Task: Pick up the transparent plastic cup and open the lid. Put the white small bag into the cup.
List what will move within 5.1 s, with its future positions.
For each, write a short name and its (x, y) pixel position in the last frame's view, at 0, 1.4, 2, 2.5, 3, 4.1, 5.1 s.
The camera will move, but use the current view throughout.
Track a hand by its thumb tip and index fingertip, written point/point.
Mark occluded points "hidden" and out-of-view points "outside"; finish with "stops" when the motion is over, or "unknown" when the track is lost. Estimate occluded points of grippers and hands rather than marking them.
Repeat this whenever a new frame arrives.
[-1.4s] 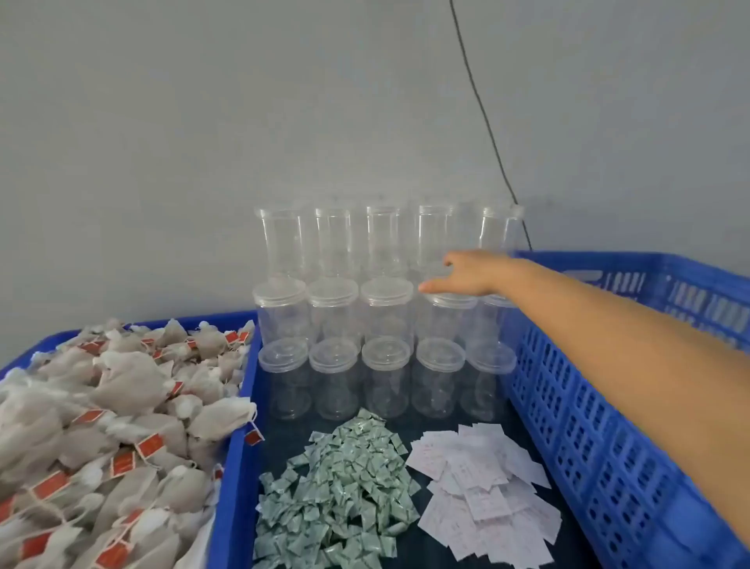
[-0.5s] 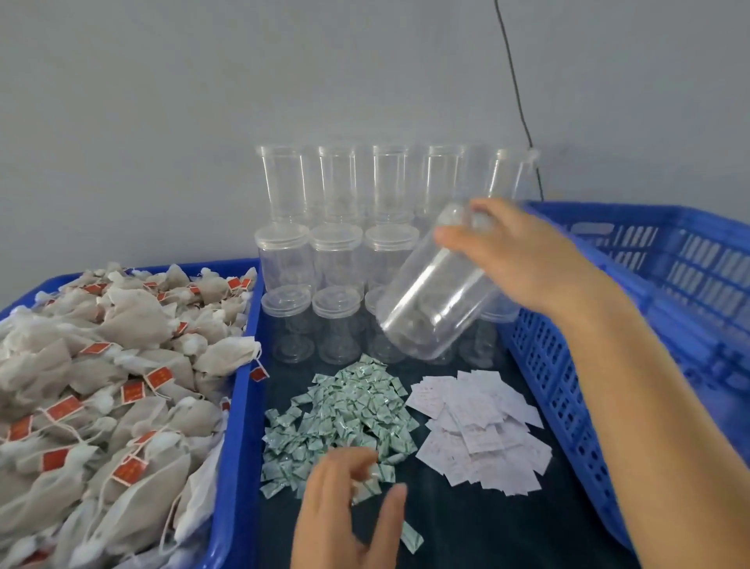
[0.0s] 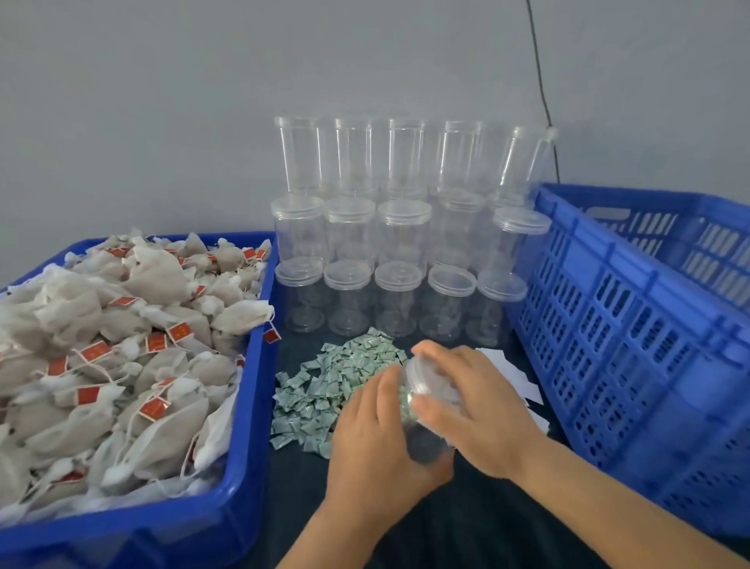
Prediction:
transparent plastic cup: (424, 413) (413, 441) (377, 397) (371, 393) (372, 392) (258, 361) (269, 337)
clear plastic lid: (434, 385) (437, 417) (432, 321) (418, 339) stops
white tea bag with red tag: (243, 317) (243, 317) (243, 317) (243, 317) (243, 317) (237, 321) (233, 241)
left hand: (453, 464)/(409, 369) (440, 484)/(414, 379) (421, 444)/(368, 364) (411, 437)/(353, 360) (418, 437)/(349, 358) (324, 398)/(250, 308) (327, 365)/(254, 305)
right hand: (415, 398)/(404, 354) (463, 447)/(387, 411) (416, 333)/(449, 323) (402, 347)/(438, 343) (407, 353)/(442, 341) (231, 333)/(231, 317) (235, 242)/(236, 234)

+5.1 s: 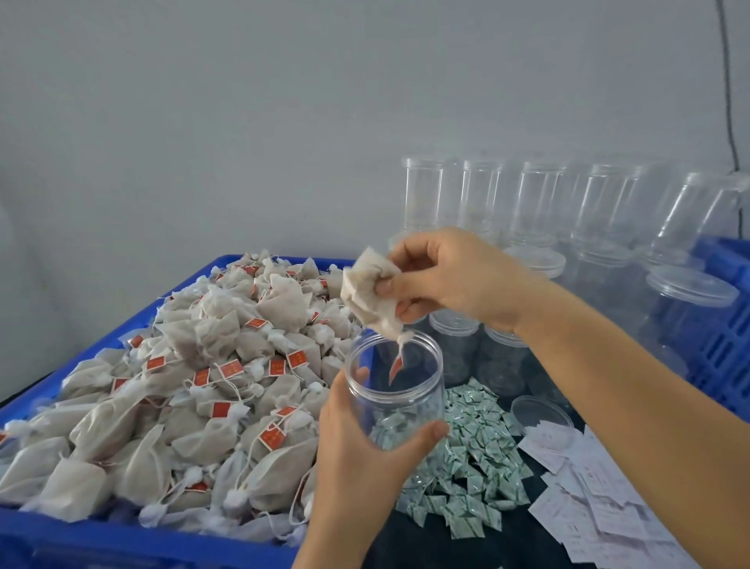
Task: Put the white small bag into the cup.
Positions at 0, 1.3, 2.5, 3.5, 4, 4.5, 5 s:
transparent plastic cup: (396, 397) (413, 416) (337, 401) (381, 391) (382, 406) (393, 404) (386, 394)
white tea bag with red tag: (371, 291) (411, 438) (325, 433) (375, 426) (380, 431) hidden hidden
white tea bag with red tag: hidden hidden (306, 312) (381, 329) (383, 388) (388, 425) (379, 423)
left hand: (461, 447)/(379, 355) (477, 453)/(403, 361) (407, 452)/(323, 351) (443, 432)/(357, 348) (444, 443)/(364, 347) (446, 452)/(370, 350) (447, 445)/(366, 355)
right hand: (374, 293)/(376, 286) (397, 394)/(396, 409) (286, 331)/(301, 317) (365, 345)/(377, 294) (364, 359)/(374, 374) (389, 392)/(402, 395) (361, 296)/(333, 316)

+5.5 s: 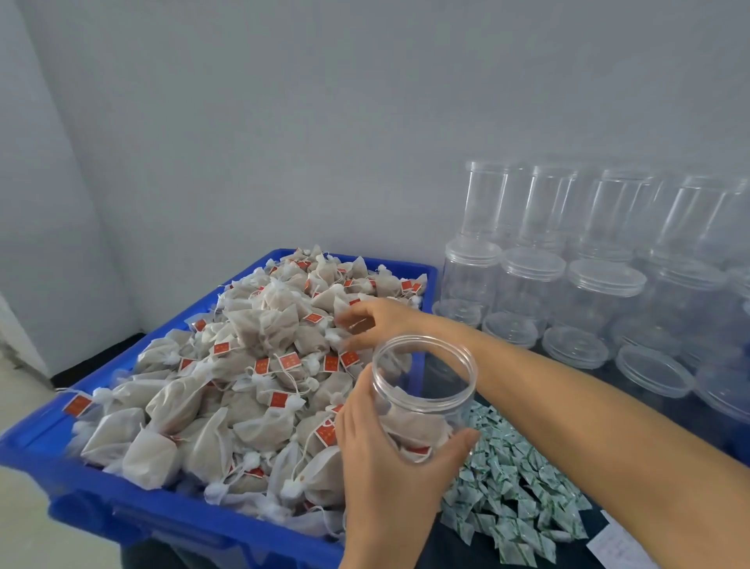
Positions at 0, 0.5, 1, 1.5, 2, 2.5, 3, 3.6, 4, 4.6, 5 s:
transparent plastic cup: (422, 399) (421, 395) (421, 386) (424, 398) (426, 402) (427, 403) (399, 376) (391, 379) (393, 376) (395, 379) (403, 388)
white tea bag with red tag: hidden (363, 315) (431, 297) (419, 398) (422, 421) (423, 424) (397, 409) (386, 408) (391, 408) hidden hidden
white tea bag with red tag: hidden hidden hidden hidden hidden hidden hidden (356, 313) (384, 241) (402, 341) (401, 375)
left hand: (493, 452)/(390, 352) (487, 443)/(383, 351) (488, 436)/(387, 356) (490, 430)/(390, 366) (490, 443)/(392, 357) (498, 444)/(387, 350) (458, 423)/(370, 338) (450, 426)/(373, 343) (453, 425)/(367, 341) (452, 420)/(379, 353) (462, 428)/(382, 352)
right hand: (341, 344)/(335, 317) (357, 320)/(357, 315) (419, 303)/(425, 290) (404, 372)/(405, 376) (388, 415)/(391, 411) (417, 409)/(420, 417) (362, 300)/(360, 295) (355, 321)/(353, 315) (378, 238)/(382, 230) (394, 338)/(393, 328) (385, 363)/(388, 366)

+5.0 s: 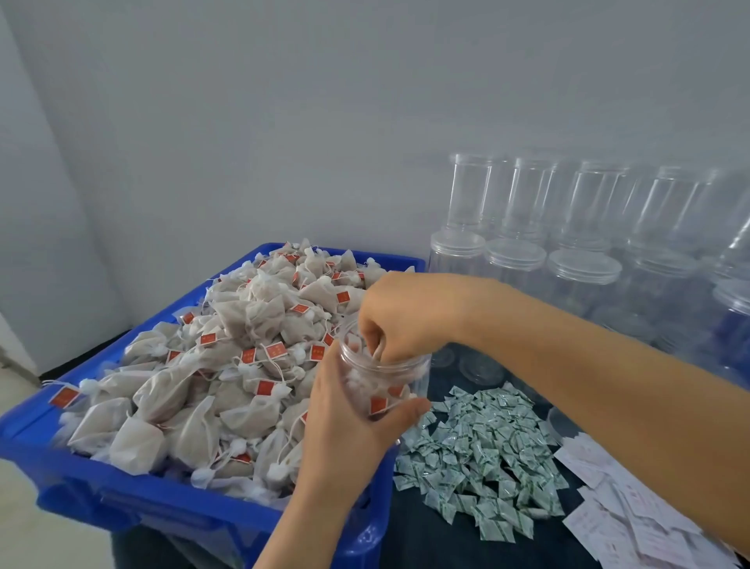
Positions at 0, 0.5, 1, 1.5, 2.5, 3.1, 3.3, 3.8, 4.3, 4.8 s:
white tea bag with red tag: (384, 360) (391, 379) (384, 389) hidden hidden hidden hidden hidden hidden hidden
white tea bag with red tag: hidden hidden hidden (266, 323) (331, 242) (409, 306) (388, 312) (376, 352) (384, 367) (387, 381)
left hand: (440, 407)/(366, 338) (443, 412)/(365, 334) (441, 408)/(363, 339) (435, 404)/(350, 336) (433, 406)/(355, 336) (434, 406)/(362, 338) (435, 404)/(365, 340) (436, 407)/(367, 341) (439, 411)/(367, 342) (444, 414)/(372, 347)
right hand: (369, 349)/(372, 352) (376, 362)/(382, 376) (323, 284)/(311, 289) (282, 322)/(245, 316) (328, 239)/(318, 212) (399, 298)/(386, 287) (369, 305)/(362, 299) (359, 338)/(358, 338) (385, 332)/(355, 365) (397, 334)/(358, 366)

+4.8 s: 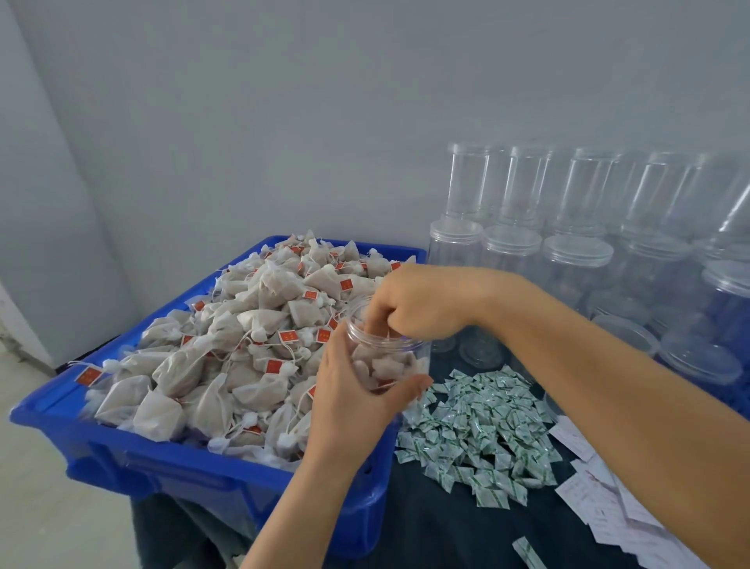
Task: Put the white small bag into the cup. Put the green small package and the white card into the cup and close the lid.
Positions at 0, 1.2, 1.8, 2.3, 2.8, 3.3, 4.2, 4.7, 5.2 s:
transparent plastic cup: (389, 352) (489, 477) (491, 474) (507, 481) (536, 477) (550, 478) (559, 479) (541, 473) (567, 484)
white tea bag with red tag: (387, 355) (479, 473) (479, 467) (490, 466) (522, 467) (535, 468) hidden hidden hidden
small green packet: hidden hidden (510, 432) (501, 486) (527, 482) (540, 482) (549, 481) hidden hidden
white card: hidden hidden hidden hidden (638, 468) (640, 465) (589, 436) (560, 479) (589, 479)
left hand: (438, 381)/(373, 326) (542, 561)/(472, 439) (542, 547)/(470, 434) (557, 557)/(488, 438) (585, 560)/(517, 438) (597, 563)/(531, 438) (607, 560)/(554, 449) (596, 542)/(518, 432) (622, 565)/(543, 436)
right hand: (396, 312)/(360, 342) (486, 443)/(497, 450) (511, 437)/(525, 453) (496, 468)/(495, 475) (640, 438)/(637, 433) (615, 471)/(629, 433) (597, 421)/(599, 428) (565, 470)/(572, 462) (546, 514)/(531, 383)

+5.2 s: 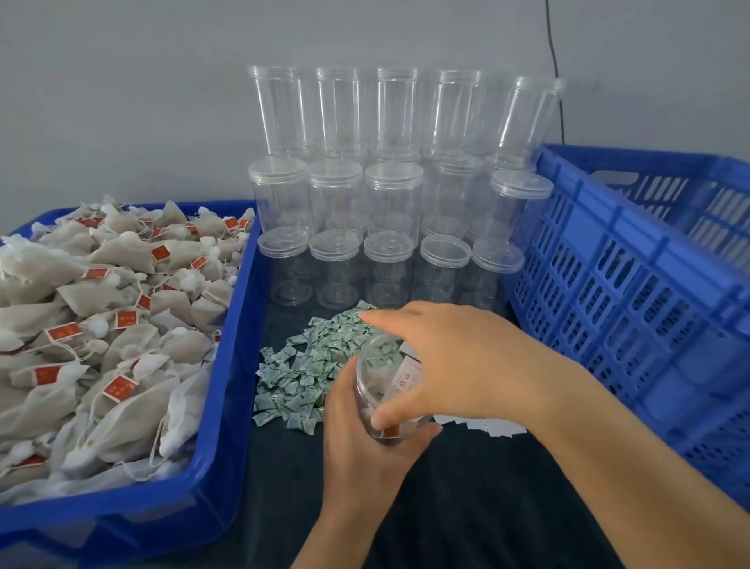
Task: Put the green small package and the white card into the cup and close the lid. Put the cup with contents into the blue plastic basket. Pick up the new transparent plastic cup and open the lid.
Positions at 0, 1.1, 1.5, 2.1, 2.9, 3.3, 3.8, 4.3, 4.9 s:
transparent plastic cup: (390, 389) outside hidden hidden hidden hidden hidden hidden hidden
white card: (404, 379) outside hidden hidden hidden hidden hidden hidden hidden
transparent plastic cup: (513, 210) (513, 210) (513, 210) (513, 210) (508, 207) (507, 200) (418, 305) (389, 367) (383, 362)
clear plastic lid: (521, 183) (521, 183) (521, 183) (521, 183) (515, 178) (514, 168) (424, 260) (414, 332) (422, 353)
left hand: (442, 437)/(373, 354) (562, 345)/(555, 305) (544, 348)/(540, 311) (529, 351)/(525, 316) (456, 313)/(455, 287) (445, 312)/(443, 284) (447, 356)/(381, 282) (412, 416)/(379, 329) (372, 411)/(370, 335)
right hand: (365, 424)/(349, 309) (703, 258)/(691, 236) unknown

